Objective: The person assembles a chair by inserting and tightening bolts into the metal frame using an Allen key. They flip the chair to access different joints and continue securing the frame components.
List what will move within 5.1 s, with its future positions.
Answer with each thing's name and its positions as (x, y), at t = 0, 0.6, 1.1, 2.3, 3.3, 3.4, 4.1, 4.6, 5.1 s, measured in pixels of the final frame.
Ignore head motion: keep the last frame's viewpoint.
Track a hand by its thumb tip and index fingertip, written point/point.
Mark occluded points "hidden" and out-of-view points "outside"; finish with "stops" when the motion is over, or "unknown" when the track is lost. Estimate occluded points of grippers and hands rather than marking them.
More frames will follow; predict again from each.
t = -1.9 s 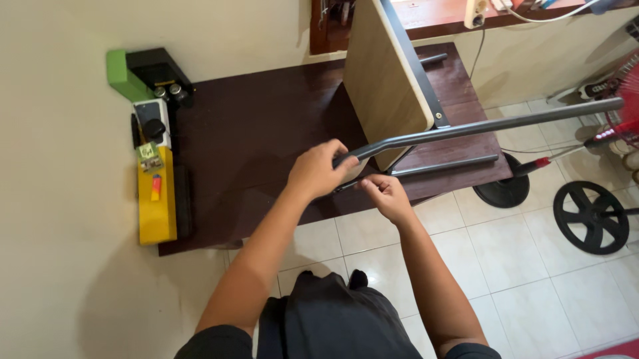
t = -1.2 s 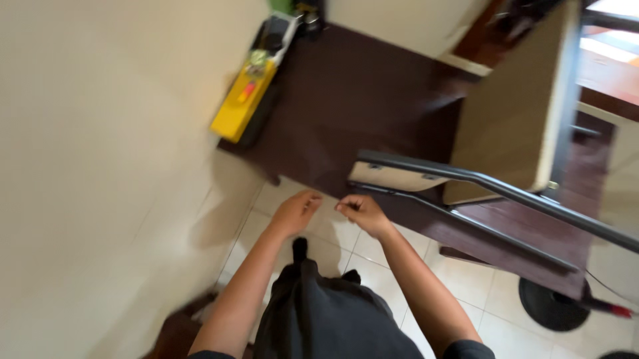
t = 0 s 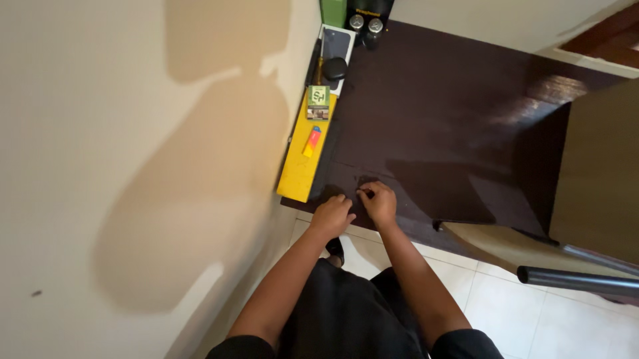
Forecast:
metal-frame chair with wooden seat and backrest: (594, 179) (594, 179) (594, 179) (579, 172) (552, 171) (553, 171) (526, 202) (564, 203) (572, 216)
small L-shaped Allen key: (360, 191) (366, 186) hidden hidden (335, 177) stops
left hand: (354, 216)/(348, 208) (351, 219)/(344, 208) (377, 206)/(372, 197) outside outside outside (616, 285)/(585, 295) (531, 282)/(520, 270) (488, 279)/(491, 278)
right hand: (359, 191)/(362, 186) (371, 187)/(371, 185) (372, 200)/(374, 198) (582, 264)/(563, 258) outside outside outside outside outside

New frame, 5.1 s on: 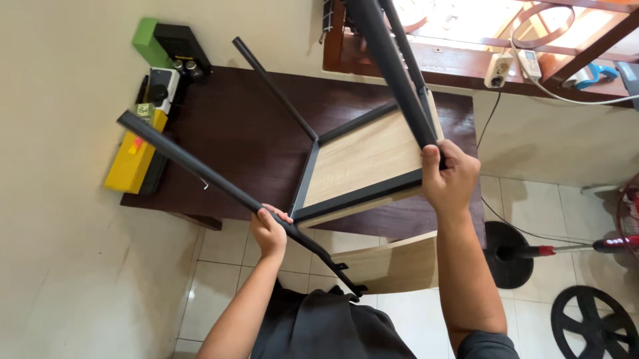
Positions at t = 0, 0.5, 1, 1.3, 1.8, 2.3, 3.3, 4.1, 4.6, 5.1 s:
metal-frame chair with wooden seat and backrest: (364, 165) (371, 176) (401, 219) (416, 227) (364, 147) (350, 121) (353, 122) (350, 126) (344, 125) (339, 123)
left hand: (260, 205)/(274, 209) (259, 214)/(273, 218) (285, 217)/(293, 224) (283, 237)/(294, 243) (259, 226)/(288, 233) (273, 206)/(305, 211) (278, 194)/(305, 201) (294, 192)/(304, 198) (309, 192)/(308, 193) (283, 199)/(285, 193)
right hand: (427, 142)/(429, 156) (431, 168)/(435, 177) (489, 269)/(476, 268) (444, 287)/(453, 294) (289, 221)/(324, 220) (263, 178)/(295, 169) (269, 163)/(296, 156) (263, 173)/(292, 165) (256, 179)/(283, 167) (259, 176)/(267, 162)

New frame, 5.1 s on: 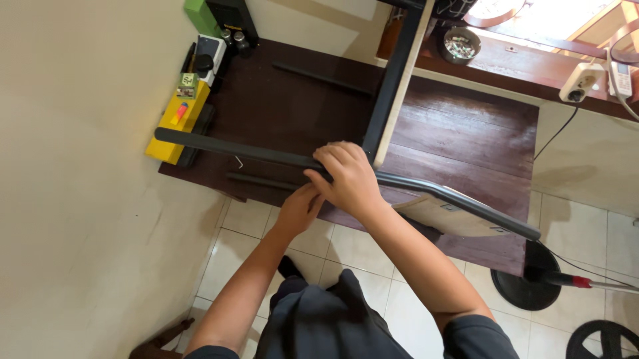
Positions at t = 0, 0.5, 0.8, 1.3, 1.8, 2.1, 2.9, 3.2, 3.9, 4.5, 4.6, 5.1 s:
small L-shaped Allen key: (239, 163) (239, 163) (239, 163) hidden hidden hidden hidden hidden (538, 266) (530, 268) (530, 269) hidden
small black bolt: hidden hidden hidden hidden hidden hidden hidden hidden hidden (526, 250) (526, 251) (508, 240)
left hand: (323, 197)/(325, 190) (259, 191)/(259, 185) (226, 180)/(225, 176) (235, 168)/(237, 167) (277, 182)/(274, 180) (344, 208)/(339, 209) (494, 226)/(495, 219) (497, 222)/(497, 221) (520, 238)/(497, 223) (535, 239)/(503, 222) stops
right hand: (311, 176)/(322, 162) (275, 198)/(274, 194) (253, 166)/(254, 165) (248, 162)/(250, 160) (290, 181)/(288, 180) (348, 216)/(348, 214) (530, 245)/(525, 242) (540, 248)/(536, 244) (534, 255)/(537, 252) (521, 253)/(527, 251) (523, 253)/(529, 252) (506, 242)/(515, 243)

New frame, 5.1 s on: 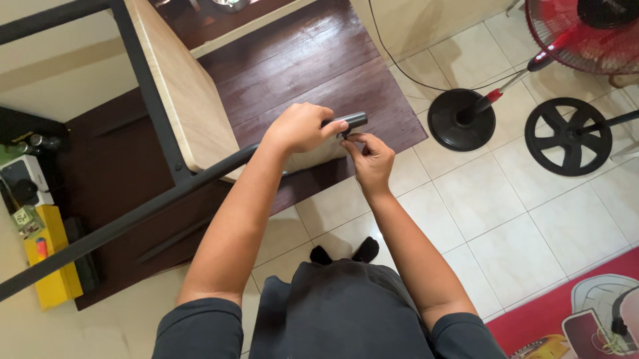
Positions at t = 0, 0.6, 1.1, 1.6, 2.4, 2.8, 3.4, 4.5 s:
right hand: (343, 141)/(349, 137) (339, 138)/(345, 136) (338, 140)/(345, 143) (340, 141)/(344, 140) (337, 139)/(341, 143) (355, 153)/(349, 154) (349, 148)/(347, 145) (342, 148)/(345, 149)

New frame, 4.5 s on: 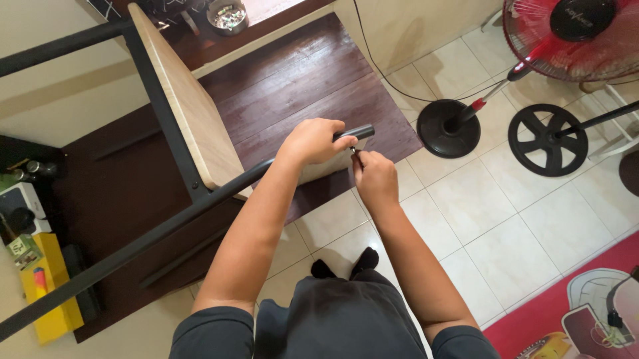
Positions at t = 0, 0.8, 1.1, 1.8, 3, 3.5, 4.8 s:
left hand: (356, 141)/(340, 137) (355, 140)/(339, 136) (355, 141)/(339, 138) (354, 139)/(338, 136) (354, 141)/(339, 134) (353, 140)/(337, 134) (354, 140)/(328, 145)
right hand: (354, 158)/(356, 158) (355, 156)/(352, 157) (359, 152)/(358, 154) (363, 153)/(355, 152) (342, 170)/(353, 158) (362, 154)/(356, 158) (365, 157)/(358, 159)

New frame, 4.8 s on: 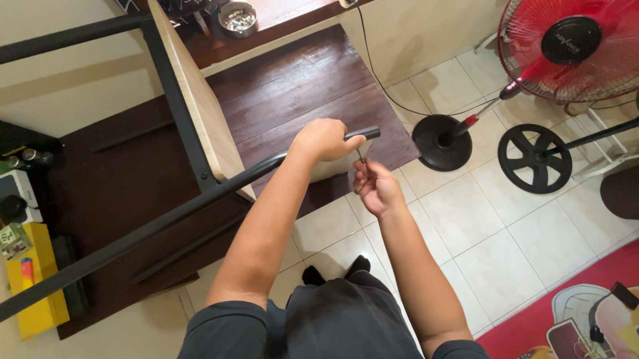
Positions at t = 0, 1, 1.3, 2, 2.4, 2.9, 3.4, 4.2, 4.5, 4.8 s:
right hand: (370, 159)/(364, 161) (362, 164)/(361, 164) (364, 162)/(359, 164) (364, 157)/(361, 170) (361, 156)/(353, 171) (366, 154)/(353, 176) (357, 158)/(348, 161) (367, 169)/(368, 167) (361, 161)/(364, 157) (359, 159)/(361, 154)

